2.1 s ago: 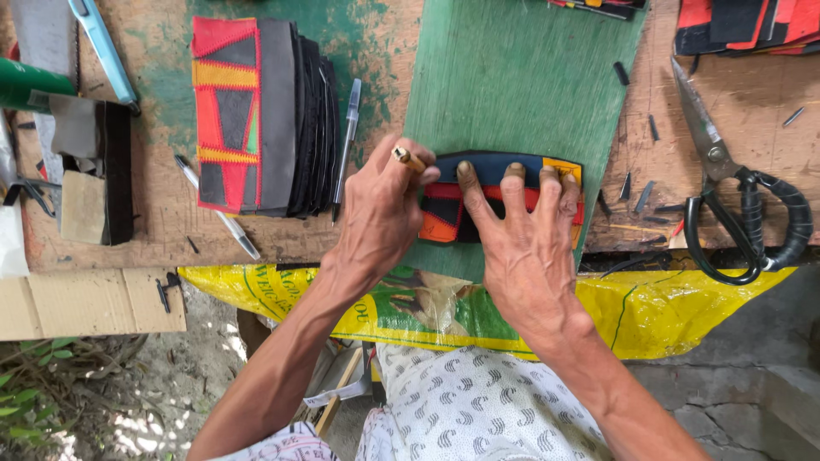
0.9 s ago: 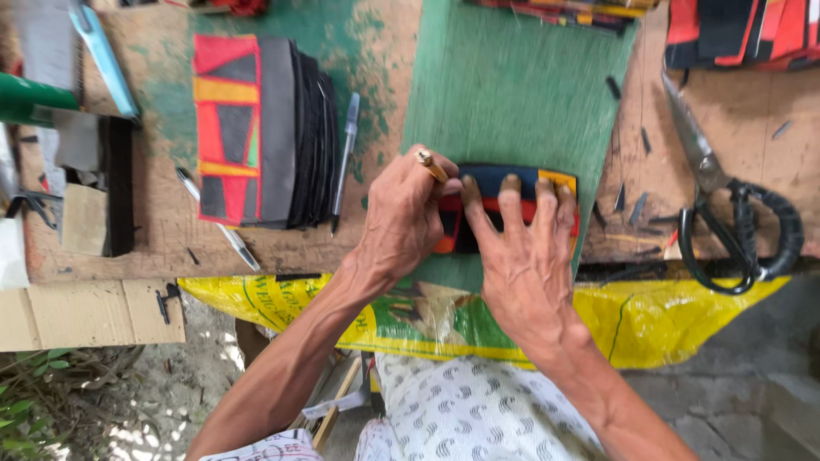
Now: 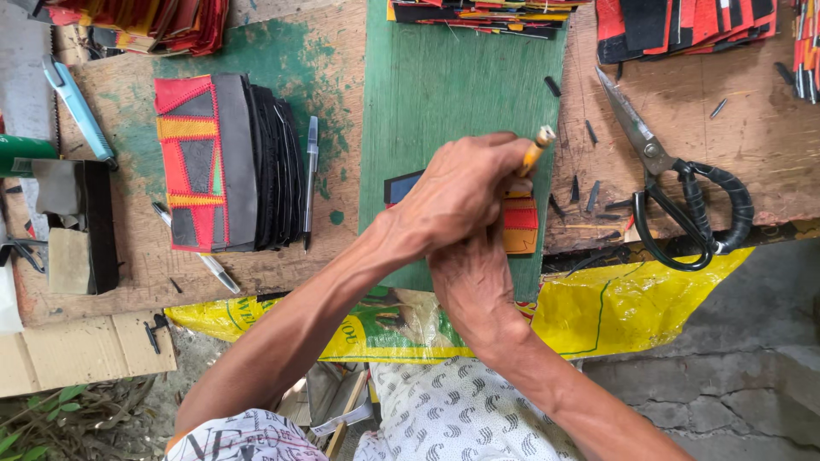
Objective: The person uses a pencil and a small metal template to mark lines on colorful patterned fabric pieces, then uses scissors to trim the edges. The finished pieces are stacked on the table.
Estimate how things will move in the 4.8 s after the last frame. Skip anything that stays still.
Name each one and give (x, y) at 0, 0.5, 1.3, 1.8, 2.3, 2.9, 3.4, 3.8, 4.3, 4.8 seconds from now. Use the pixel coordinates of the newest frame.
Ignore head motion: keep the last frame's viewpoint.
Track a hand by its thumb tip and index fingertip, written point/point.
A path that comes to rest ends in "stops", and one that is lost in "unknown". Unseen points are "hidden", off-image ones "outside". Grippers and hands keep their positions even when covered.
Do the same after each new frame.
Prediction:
yellow pencil: (533, 152) (545, 166) (327, 190) (392, 220) (459, 164) (511, 182) (298, 183) (293, 214) stops
blue and yellow template: (407, 187) (513, 202) (510, 141) (510, 138) (517, 137) (533, 129) (532, 154) (539, 170) stops
patchwork fabric piece with orange corners: (512, 224) (512, 224) (512, 224) (512, 224) (512, 224) (512, 224) (471, 219) (469, 235) (399, 271) (369, 282)
black-handled scissors: (664, 170) (664, 170) (664, 170) (664, 170) (664, 170) (664, 170) (664, 170) (664, 170) (693, 190) (794, 256)
left hand: (498, 187)/(523, 168) (511, 193)/(521, 183) (384, 175)/(382, 171) (412, 210)/(411, 190) (494, 164)/(491, 158) (504, 195)/(507, 180) (339, 203)/(329, 196) (363, 258)/(354, 254) (388, 292)/(409, 252) (371, 306)/(402, 267)
right hand: (443, 254)/(440, 217) (447, 248)/(437, 207) (536, 167)/(526, 144) (534, 168)/(524, 141) (536, 170)/(524, 134) (554, 162)/(544, 129) (512, 244)/(536, 185) (542, 229)/(556, 210) (700, 260)/(733, 222) (705, 341)/(695, 299)

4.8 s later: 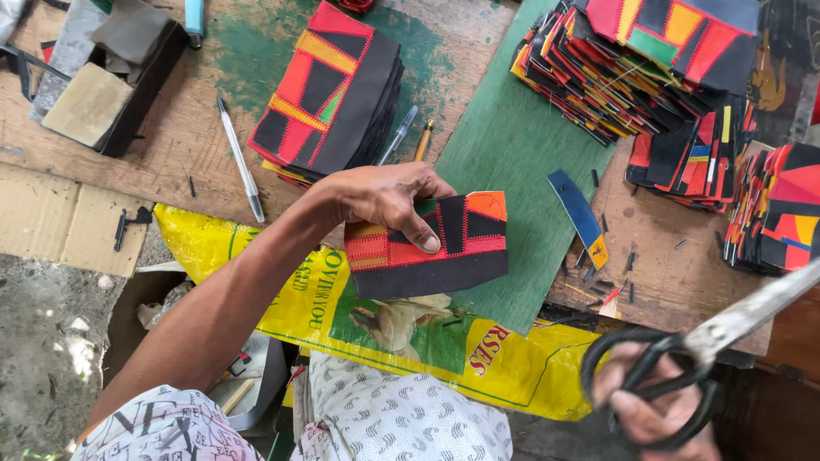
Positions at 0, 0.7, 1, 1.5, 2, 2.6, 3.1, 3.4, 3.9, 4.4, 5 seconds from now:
blue and yellow template: (579, 218) (579, 218) (579, 218) (579, 218) (579, 218) (579, 218) (587, 226) (613, 217) (617, 212) (509, 216) (509, 217)
patchwork fabric piece with orange corners: (429, 247) (436, 257) (435, 258) (451, 249) outside outside outside outside hidden hidden hidden
patchwork fabric piece with yellow stripes: (323, 92) (323, 92) (323, 92) (323, 92) (323, 92) (317, 103) (503, 244) (486, 241) (530, 244) (491, 238) (472, 248)
black-handled scissors: (698, 348) (501, 349) (501, 348) (604, 327) (631, 293) (629, 278) (631, 269) stops
left hand: (437, 263)/(464, 245) (441, 268)/(468, 250) (439, 269)/(464, 253) (463, 248)/(483, 237) (655, 115)/(641, 119) (331, 80)/outside (459, 199)/(456, 185) (443, 218)/(435, 201) (546, 194)/(568, 162) (466, 198)/(482, 190) (465, 200)/(474, 190)
right hand: (627, 403)/(625, 369) (479, 362)/(478, 366) (480, 362)/(477, 369) (561, 344)/(577, 356) (607, 319)/(662, 317) (630, 298)/(650, 292) (583, 258)/(601, 244) (605, 247)/(619, 241) (611, 236)/(622, 226) (499, 284)/(499, 260) (492, 299)/(492, 259)

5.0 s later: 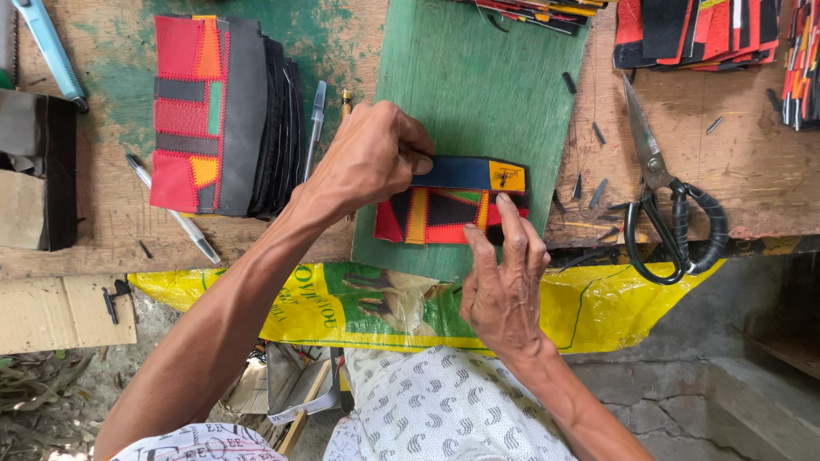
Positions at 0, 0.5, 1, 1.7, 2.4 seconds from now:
left hand: (418, 164)/(428, 146) (418, 166)/(429, 150) (418, 166)/(429, 150) (398, 168)/(414, 151) (398, 172)/(408, 156)
right hand: (487, 265)/(469, 225) (487, 268)/(469, 226) (484, 270)/(468, 227) (484, 266)/(481, 194) (540, 180)/(511, 171)

